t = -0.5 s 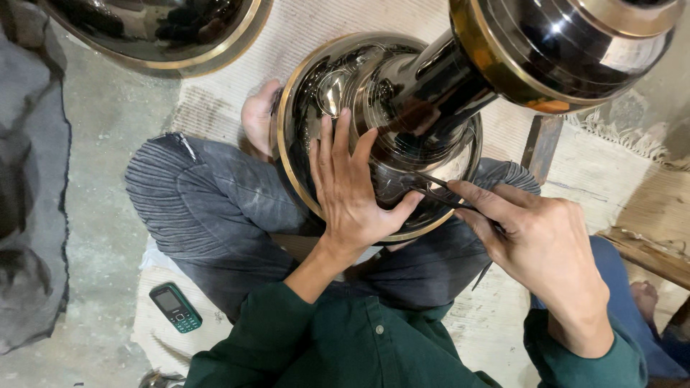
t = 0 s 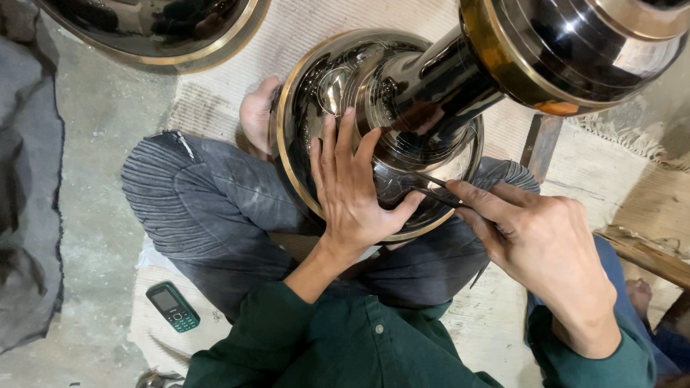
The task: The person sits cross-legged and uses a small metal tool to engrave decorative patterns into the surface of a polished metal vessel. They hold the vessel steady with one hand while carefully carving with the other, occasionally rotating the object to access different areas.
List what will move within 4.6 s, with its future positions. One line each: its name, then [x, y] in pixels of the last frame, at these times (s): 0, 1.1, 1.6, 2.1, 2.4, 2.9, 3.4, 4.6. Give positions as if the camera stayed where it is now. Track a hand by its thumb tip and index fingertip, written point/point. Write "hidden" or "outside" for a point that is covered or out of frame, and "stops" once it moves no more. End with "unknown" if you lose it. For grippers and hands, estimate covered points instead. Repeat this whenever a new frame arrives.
polished black metal vessel with brass bands: [429, 106] [426, 102] [425, 104] [419, 104] [419, 102] [421, 105] [418, 111] [443, 78]
dark metal divider compass: [448, 197] hidden hidden hidden hidden hidden hidden [494, 232]
left hand: [419, 189]/[370, 128] [370, 212]/[350, 137] [367, 210]/[351, 135] [365, 210]/[349, 134] [365, 208]/[350, 132] [367, 207]/[351, 131] [373, 208]/[350, 135] [348, 204]/[336, 198]
right hand: [460, 215]/[454, 185] [435, 247]/[412, 190] [448, 237]/[415, 200] [437, 234]/[433, 193] [461, 203]/[439, 187] [460, 180]/[469, 184] [438, 178]/[465, 187] [478, 233]/[493, 232]

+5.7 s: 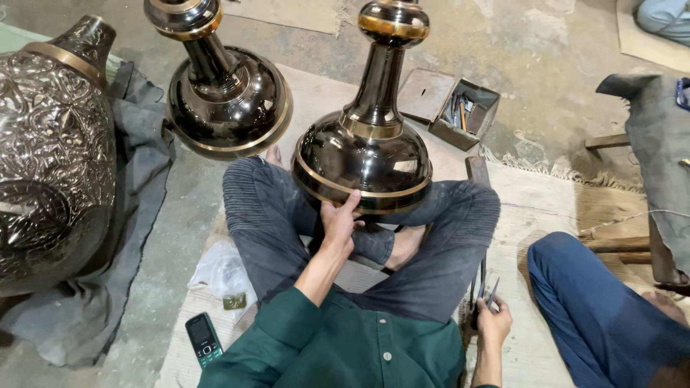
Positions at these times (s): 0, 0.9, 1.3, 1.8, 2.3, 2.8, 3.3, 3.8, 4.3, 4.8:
polished black metal vessel with brass bands: [370, 127] [355, 145] [364, 137] [362, 138] [360, 138] [364, 143] [366, 152] [367, 158] [366, 157] [362, 154]
orange-handled engraving tool: hidden hidden hidden hidden [491, 274] [514, 249] [429, 243] [428, 254] [422, 193] [396, 175]
left hand: [355, 191]/[344, 189] [332, 224]/[323, 223] [344, 227]/[336, 219] [342, 230]/[337, 216] [319, 222]/[317, 245] [341, 143]/[328, 139] [394, 104]/[373, 76] [396, 108]/[378, 80] [397, 110]/[377, 77] [395, 109]/[378, 84]
right hand: [479, 293]/[493, 290] [470, 301]/[485, 297] [480, 294]/[497, 284] [464, 285]/[470, 291] [485, 280]/[486, 280] [496, 248]/[511, 243] [425, 240]/[420, 239] [423, 255]/[420, 251] [408, 197]/[422, 179] [382, 179]/[396, 159]

